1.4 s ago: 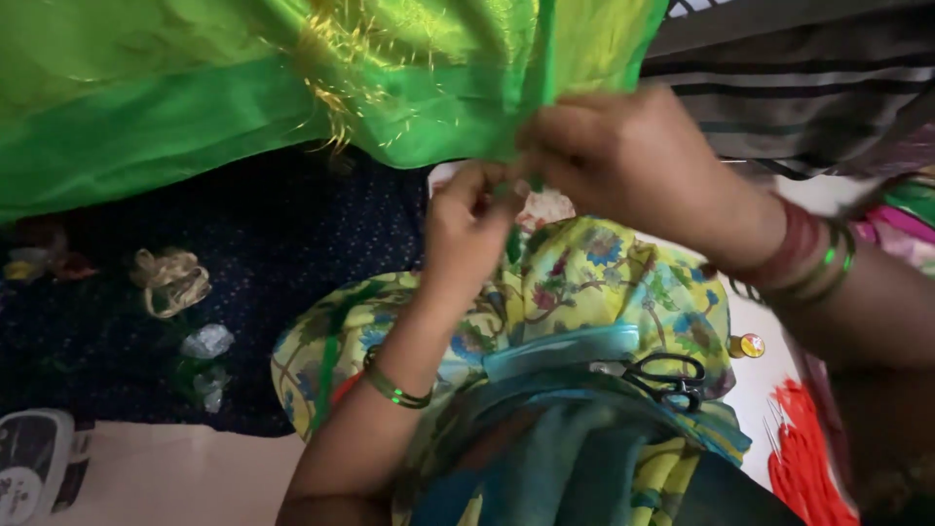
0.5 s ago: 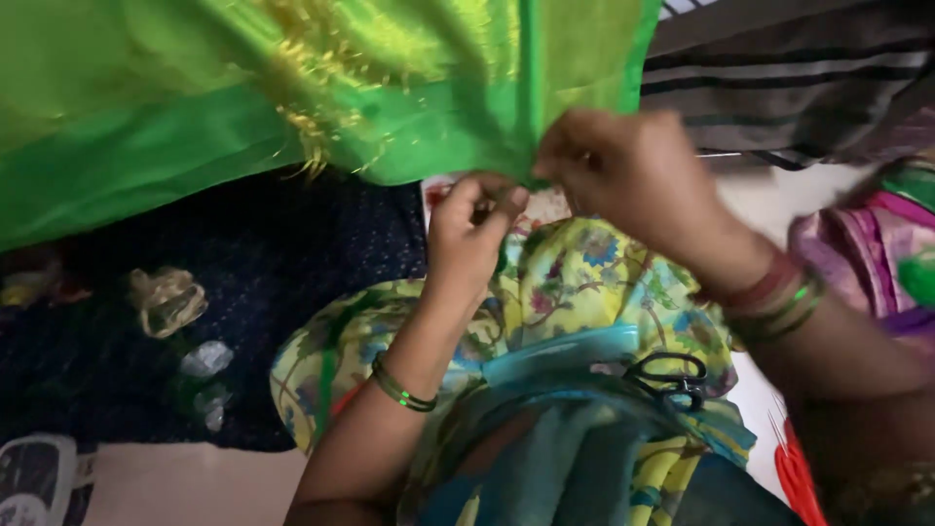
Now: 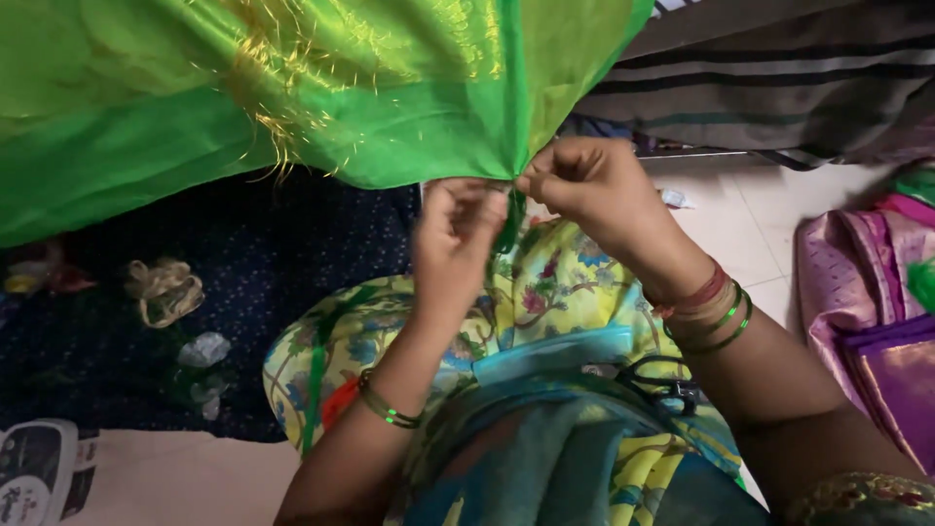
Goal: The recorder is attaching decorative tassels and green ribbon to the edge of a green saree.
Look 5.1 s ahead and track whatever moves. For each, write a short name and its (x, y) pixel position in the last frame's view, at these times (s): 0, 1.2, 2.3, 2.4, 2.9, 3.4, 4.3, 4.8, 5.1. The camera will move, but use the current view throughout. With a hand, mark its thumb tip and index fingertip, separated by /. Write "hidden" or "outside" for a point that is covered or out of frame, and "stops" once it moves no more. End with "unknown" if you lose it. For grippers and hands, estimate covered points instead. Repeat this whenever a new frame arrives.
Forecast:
green thread bunch on a needle: (510, 222) (519, 221) (513, 238) (515, 231) (524, 197) (525, 210) (525, 231) (522, 240) (519, 246)
left hand: (501, 200)/(494, 191) (482, 187)/(477, 180) (502, 207)/(500, 206) (498, 204)/(493, 203) (517, 231)/(518, 222) (525, 203)/(549, 166) (514, 203)/(507, 205) (510, 199)/(512, 195) (504, 208)/(490, 202)
right hand: (534, 181)/(525, 187) (526, 192)/(532, 192) (526, 212)/(499, 185) (524, 207)/(499, 178) (531, 160)/(528, 155) (545, 219)/(544, 206) (563, 203)/(550, 186) (531, 202)/(522, 160) (533, 209)/(508, 186)

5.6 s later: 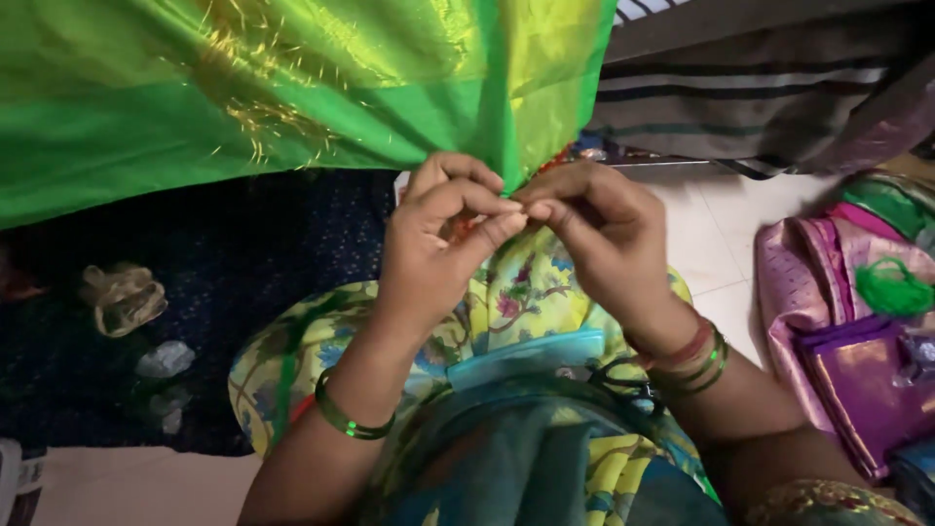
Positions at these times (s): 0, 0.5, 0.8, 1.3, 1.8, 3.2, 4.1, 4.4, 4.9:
green saree with gold pattern: (299, 85) (310, 93) (307, 92) (312, 81) (271, 99) (279, 90) (287, 88) stops
black-handled scissors: (611, 386) (611, 386) (611, 386) (630, 400) (614, 291) (603, 180) (591, 193) (581, 364) (557, 361)
green thread bunch on a needle: (511, 240) (516, 235) (497, 193) (486, 205) (477, 218) (477, 212) (461, 235) (473, 267) (503, 232)
left hand: (515, 220)/(510, 212) (493, 214)/(488, 213) (496, 216)/(494, 211) (485, 154)/(480, 151) (462, 169)/(458, 169) (477, 177)/(489, 173) (456, 193)/(468, 194) (474, 240)/(491, 247) (466, 206)/(469, 184)
right hand: (537, 207)/(534, 199) (546, 207)/(554, 205) (558, 338)/(545, 322) (668, 443)/(660, 393) (650, 365)/(657, 350) (660, 247)/(667, 189) (638, 253)/(649, 209) (623, 384)/(600, 358) (553, 279)/(545, 273)

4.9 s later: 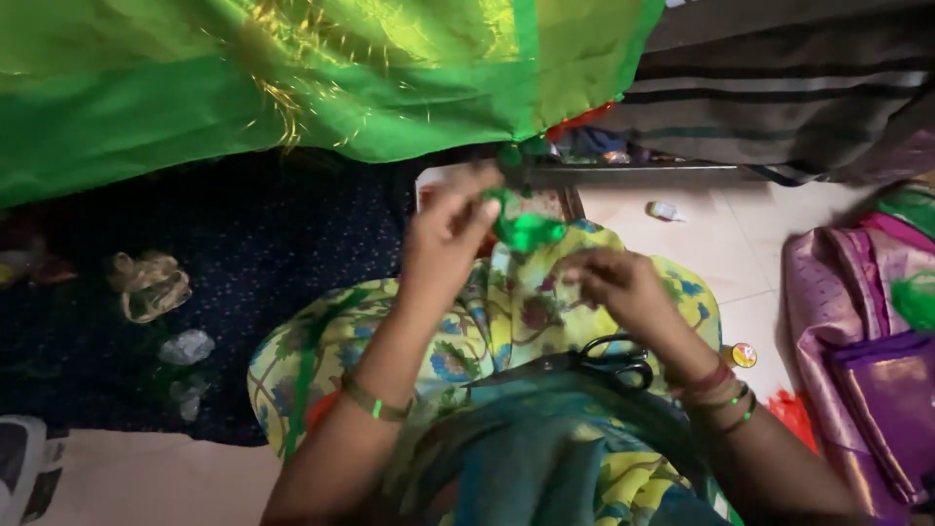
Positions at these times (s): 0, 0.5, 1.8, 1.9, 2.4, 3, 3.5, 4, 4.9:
green saree with gold pattern: (318, 76) (331, 76) (313, 72) (313, 76) (324, 80) (352, 56) stops
light blue comb: hidden hidden hidden hidden hidden hidden (526, 344) (646, 383) (726, 284)
green thread bunch on a needle: (526, 228) (699, 241) (556, 228) (546, 231) hidden hidden (480, 236) (557, 257) (664, 286)
left hand: (489, 201)/(493, 179) (510, 139)/(513, 127) (517, 174)/(518, 156) (522, 180)/(517, 154) (517, 161)/(523, 146) (555, 263)/(562, 251) (479, 212)/(482, 210) (734, 198)/(739, 190) (631, 295)/(635, 295)
right hand: (574, 278)/(566, 272) (738, 278)/(733, 267) (600, 156)/(555, 149) (584, 156)/(543, 158) (555, 220)/(556, 209) (574, 248)/(575, 226) (569, 357)/(557, 344) (622, 401)/(637, 382) (712, 333)/(725, 317)

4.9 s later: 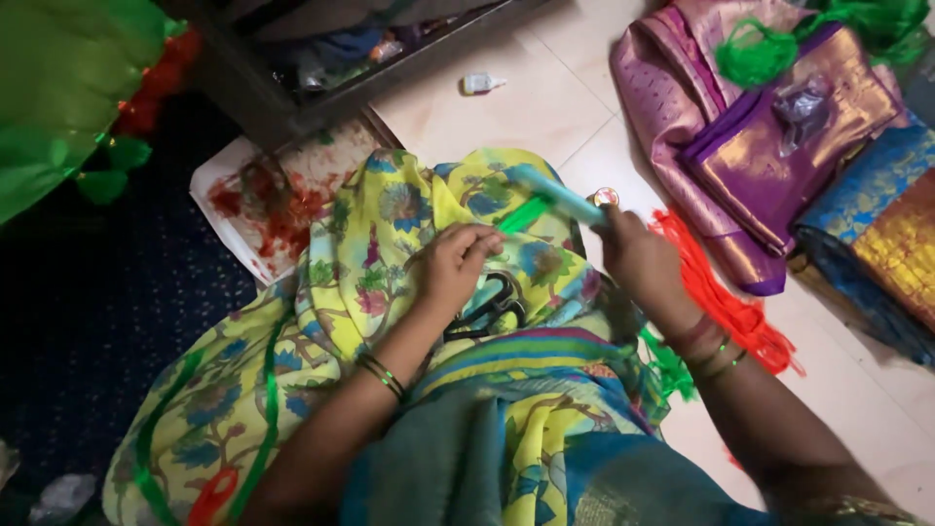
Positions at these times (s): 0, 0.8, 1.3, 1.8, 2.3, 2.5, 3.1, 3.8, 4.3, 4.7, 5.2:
green saree with gold pattern: (61, 80) (61, 80) (61, 80) (61, 80) (61, 80) (61, 80) (61, 80) (61, 80) (39, 147) (59, 162) (54, 165)
light blue comb: (567, 200) (522, 205) (526, 193) (553, 156) (552, 158) (506, 208) (453, 357) stops
green thread bunch on a needle: (523, 216) (512, 210) (508, 222) (511, 214) (514, 215) (512, 215) (468, 227) (361, 255) (296, 266) (295, 278) (294, 295)
left hand: (496, 242)/(500, 239) (485, 249)/(488, 248) (482, 249)/(485, 250) (480, 252)/(482, 251) (480, 252)/(483, 255) (481, 252)/(484, 252) (376, 254)/(382, 242) (341, 295)/(343, 291) (245, 251)/(253, 245) (241, 272)/(250, 260) (231, 273)/(237, 257)
right hand: (588, 240)/(593, 218) (567, 236)/(574, 211) (569, 224)/(577, 206) (573, 218)/(586, 195) (567, 226)/(586, 193) (556, 242)/(571, 211) (535, 271)/(520, 253) (460, 130)/(466, 146) (307, 233)/(302, 234) (313, 234)/(299, 234) (289, 252)/(283, 246)

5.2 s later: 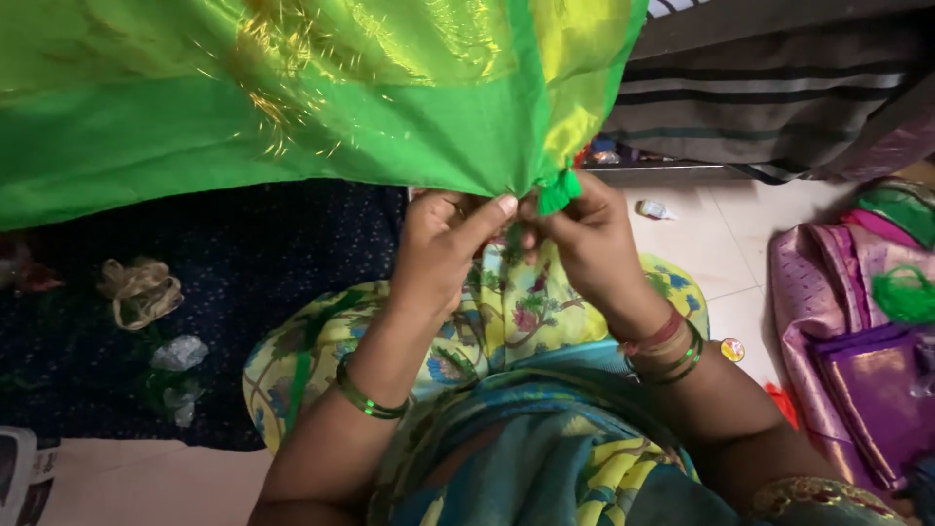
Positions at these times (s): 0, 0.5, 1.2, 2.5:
green saree with gold pattern: (314, 91) (315, 91) (293, 93) (306, 90)
green thread bunch on a needle: (514, 241) (503, 254) (500, 218) (497, 209)
left hand: (506, 201)/(512, 194) (508, 193)/(519, 178) (488, 177)/(511, 173) (493, 205)/(507, 207)
right hand: (531, 210)/(529, 204) (602, 176)/(617, 175) (564, 124)/(566, 129) (564, 234)/(545, 230)

